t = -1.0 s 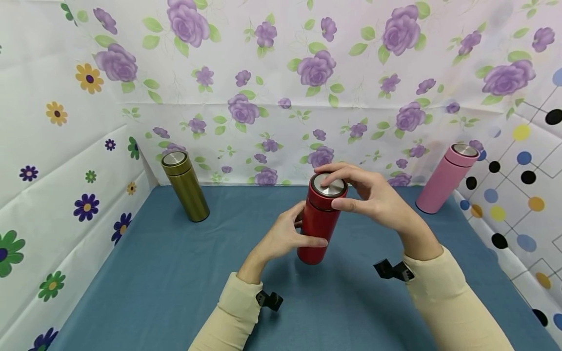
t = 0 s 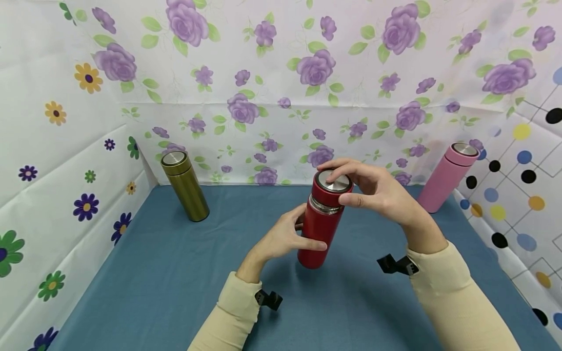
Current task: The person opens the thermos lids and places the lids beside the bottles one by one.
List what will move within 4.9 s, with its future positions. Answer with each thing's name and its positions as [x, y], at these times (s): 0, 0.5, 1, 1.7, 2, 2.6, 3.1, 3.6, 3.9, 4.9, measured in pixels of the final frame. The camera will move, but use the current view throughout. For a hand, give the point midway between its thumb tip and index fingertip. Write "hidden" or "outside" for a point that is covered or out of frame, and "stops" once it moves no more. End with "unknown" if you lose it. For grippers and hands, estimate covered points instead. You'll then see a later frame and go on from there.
red thermos bottle: [319, 231] [318, 229] [309, 223] [299, 216] [299, 216] [294, 212] [293, 210] [292, 210] [289, 206] [277, 200]
red thermos lid: [332, 187] [337, 181] [342, 178] [346, 177] [344, 177] [338, 184] [334, 189] [333, 192] [329, 192] [314, 195]
left hand: [320, 221] [319, 220] [311, 214] [301, 208] [300, 208] [296, 207] [295, 205] [294, 204] [290, 202] [279, 194]
right hand: [329, 191] [334, 184] [339, 181] [340, 179] [335, 180] [333, 186] [329, 190] [325, 191] [324, 194] [312, 193]

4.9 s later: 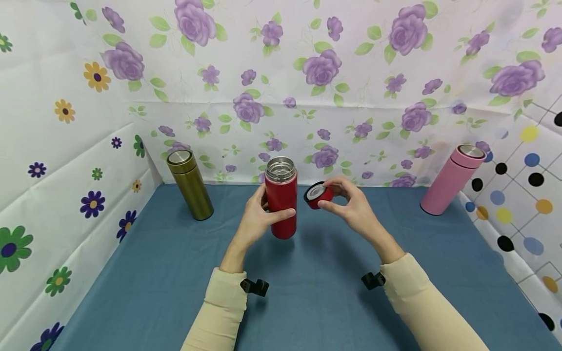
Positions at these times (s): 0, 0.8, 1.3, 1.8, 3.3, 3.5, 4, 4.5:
red thermos bottle: [282, 200] [251, 192] [240, 192] [232, 189] [238, 190] [239, 191] [238, 192] [242, 195]
red thermos lid: [319, 195] [296, 200] [280, 203] [269, 206] [262, 212] stops
left hand: [283, 194] [251, 183] [240, 182] [233, 181] [231, 187] [231, 188] [227, 186] [223, 182]
right hand: [317, 193] [295, 200] [280, 204] [270, 206] [265, 212] [267, 210] [268, 207] [273, 203]

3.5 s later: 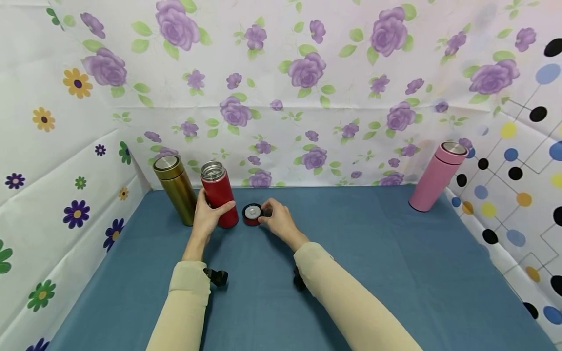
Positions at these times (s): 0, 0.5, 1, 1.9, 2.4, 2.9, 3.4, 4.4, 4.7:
left hand: [221, 192] [217, 190] [212, 186] [207, 169] [213, 158] [237, 160] [256, 168] [280, 180] [290, 186]
right hand: [258, 212] [259, 210] [263, 205] [273, 190] [287, 185] [305, 181] [322, 177] [359, 172] [373, 172]

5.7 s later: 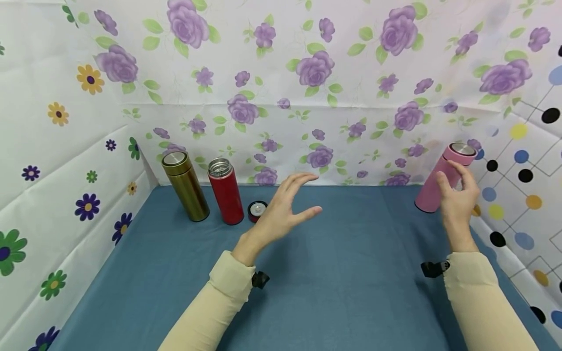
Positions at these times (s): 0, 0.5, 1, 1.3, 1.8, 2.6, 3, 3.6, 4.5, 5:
pink thermos bottle: [437, 182] [437, 182] [437, 182] [437, 182] [441, 182] [440, 181] [440, 181] [440, 181] [425, 177] [408, 176]
pink thermos lid: [460, 153] [460, 153] [460, 153] [460, 153] [461, 153] [460, 153] [459, 153] [458, 153] [443, 147] [426, 145]
left hand: [316, 192] [326, 194] [333, 198] [340, 197] [352, 192] [358, 192] [359, 193] [362, 193] [362, 192] [354, 193]
right hand: [436, 166] [457, 166] [460, 164] [458, 164] [445, 163] [439, 166] [438, 166] [437, 166] [424, 162] [407, 161]

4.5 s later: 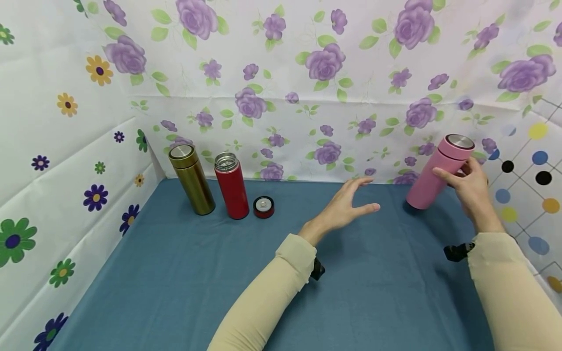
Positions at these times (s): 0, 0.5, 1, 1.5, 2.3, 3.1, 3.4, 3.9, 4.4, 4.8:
pink thermos bottle: [436, 176] [419, 175] [396, 180] [377, 183] [353, 194] [327, 206] [323, 211] stops
pink thermos lid: [458, 146] [440, 144] [413, 149] [389, 151] [360, 163] [333, 172] [328, 175] stops
left hand: [370, 191] [362, 191] [346, 191] [335, 187] [323, 180] [313, 167] [316, 167] [323, 176] [326, 181] [329, 183]
right hand: [436, 161] [418, 160] [393, 164] [375, 166] [349, 178] [324, 187] [320, 189] stops

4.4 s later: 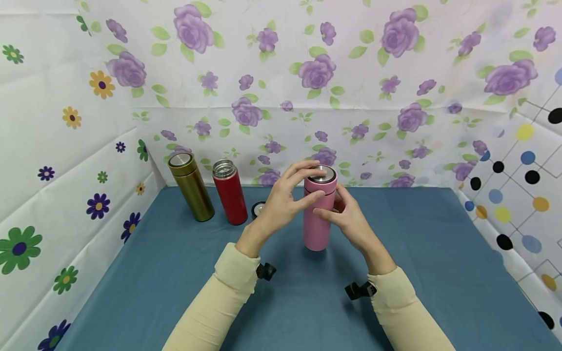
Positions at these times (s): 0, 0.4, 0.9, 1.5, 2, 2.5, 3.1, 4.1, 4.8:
right hand: [314, 194] [314, 194] [306, 203] [310, 205] [310, 205] [314, 206] [314, 209] [313, 205] [317, 202]

